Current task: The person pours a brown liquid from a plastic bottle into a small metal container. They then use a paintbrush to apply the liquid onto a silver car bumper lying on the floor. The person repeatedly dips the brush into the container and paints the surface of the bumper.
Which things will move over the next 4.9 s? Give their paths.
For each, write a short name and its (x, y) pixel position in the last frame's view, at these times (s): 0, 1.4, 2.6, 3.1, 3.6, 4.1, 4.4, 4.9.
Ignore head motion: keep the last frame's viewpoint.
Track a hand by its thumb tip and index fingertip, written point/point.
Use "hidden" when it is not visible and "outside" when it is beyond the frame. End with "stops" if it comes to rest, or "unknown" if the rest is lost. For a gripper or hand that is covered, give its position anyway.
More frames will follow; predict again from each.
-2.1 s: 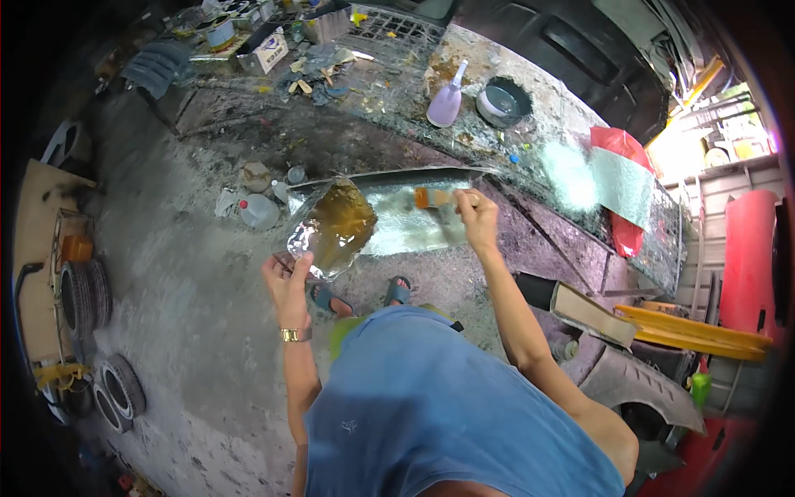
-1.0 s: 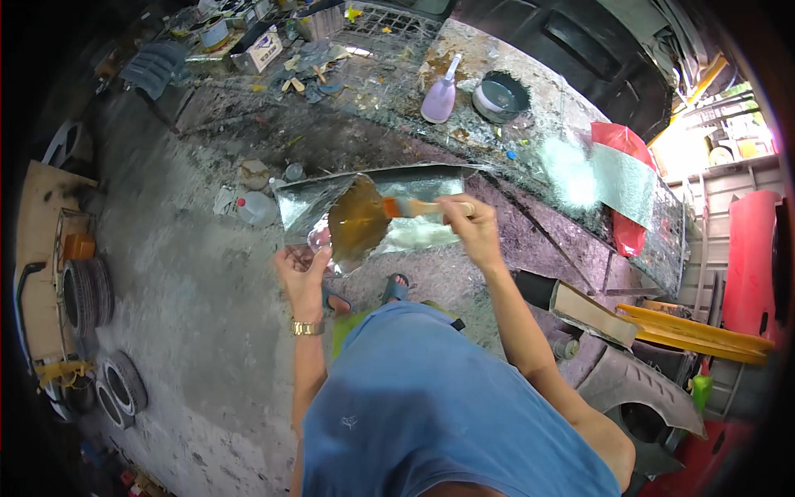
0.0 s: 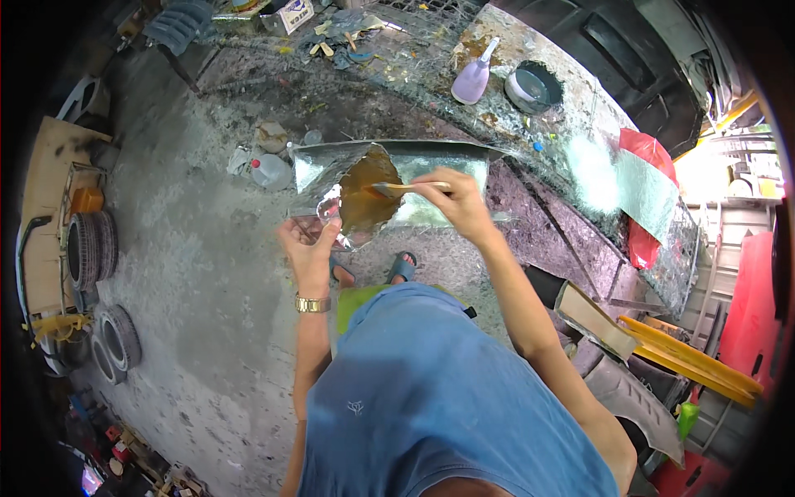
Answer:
clear plastic resin container: (354, 196) (350, 204) (329, 202) (309, 199) (309, 199) (323, 198) (356, 194) (386, 197)
wooden-handled paintbrush: (404, 188) (451, 205) (465, 177) (410, 172) (413, 188) (471, 176) (505, 178) (455, 181)
left hand: (335, 222)/(305, 215) (336, 227)/(304, 221) (301, 230)/(279, 223) (276, 225)/(257, 216) (276, 222)/(259, 212) (288, 219)/(270, 207) (322, 218)/(300, 209) (359, 223)/(330, 218)
right hand: (420, 189)/(417, 185) (473, 201)/(468, 203) (464, 187)/(468, 177) (424, 172)/(420, 174) (411, 204)/(414, 191) (484, 176)/(482, 179) (526, 181)/(516, 183) (478, 177)/(467, 179)

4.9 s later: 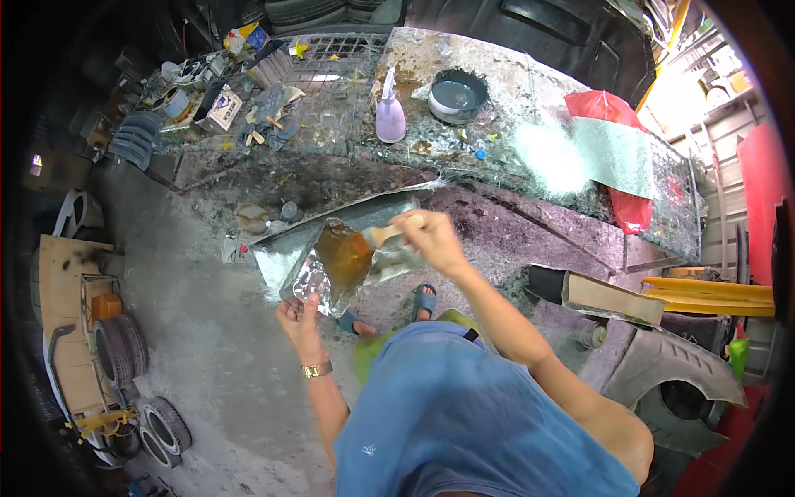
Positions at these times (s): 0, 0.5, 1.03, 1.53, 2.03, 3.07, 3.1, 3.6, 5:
clear plastic resin container: (333, 265) (324, 271) (325, 272) (325, 279) (334, 281) (317, 276) (318, 277) (316, 272) (326, 274)
wooden-handled paintbrush: (383, 234) (437, 205) (425, 198) (424, 215) (440, 227) (427, 247) (428, 244) (372, 233) (457, 226)
left hand: (313, 296)/(293, 296) (306, 301)/(285, 301) (306, 307)/(281, 305) (307, 313)/(281, 311) (312, 314)/(289, 311) (309, 302)/(282, 304) (309, 302)/(282, 304) (310, 298)/(283, 300) (302, 305)/(280, 303)
right hand: (402, 222)/(395, 227) (465, 195)/(456, 201) (454, 197)/(446, 203) (444, 229)/(438, 216) (461, 236)/(453, 230) (432, 245)/(430, 242) (438, 240)/(437, 238) (387, 217)/(386, 222) (473, 203)/(477, 214)

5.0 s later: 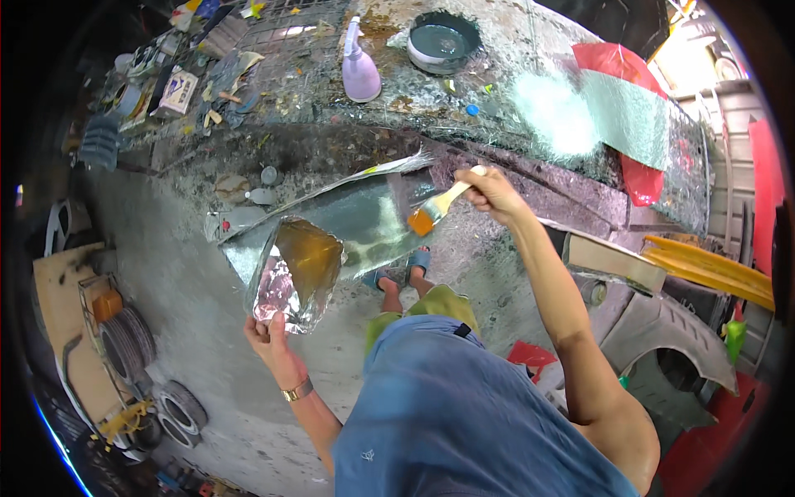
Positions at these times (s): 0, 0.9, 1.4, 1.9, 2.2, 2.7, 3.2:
clear plastic resin container: (298, 273) (293, 277) (320, 261) (311, 265) (299, 271) (295, 277) (287, 285)
wooden-handled paintbrush: (442, 203) (418, 213) (375, 239) (401, 206) (409, 197) (397, 244) (366, 224)
left hand: (276, 315)/(256, 310) (272, 320)/(249, 315) (305, 303)/(274, 299) (303, 299)/(274, 296) (290, 306)/(266, 301) (284, 312)/(263, 304) (279, 319)/(259, 311)
right hand: (461, 174)/(465, 187) (436, 195)/(435, 200) (387, 238)/(384, 235) (413, 194)/(413, 200) (426, 197)/(425, 194) (410, 249)/(415, 239) (380, 220)/(380, 217)

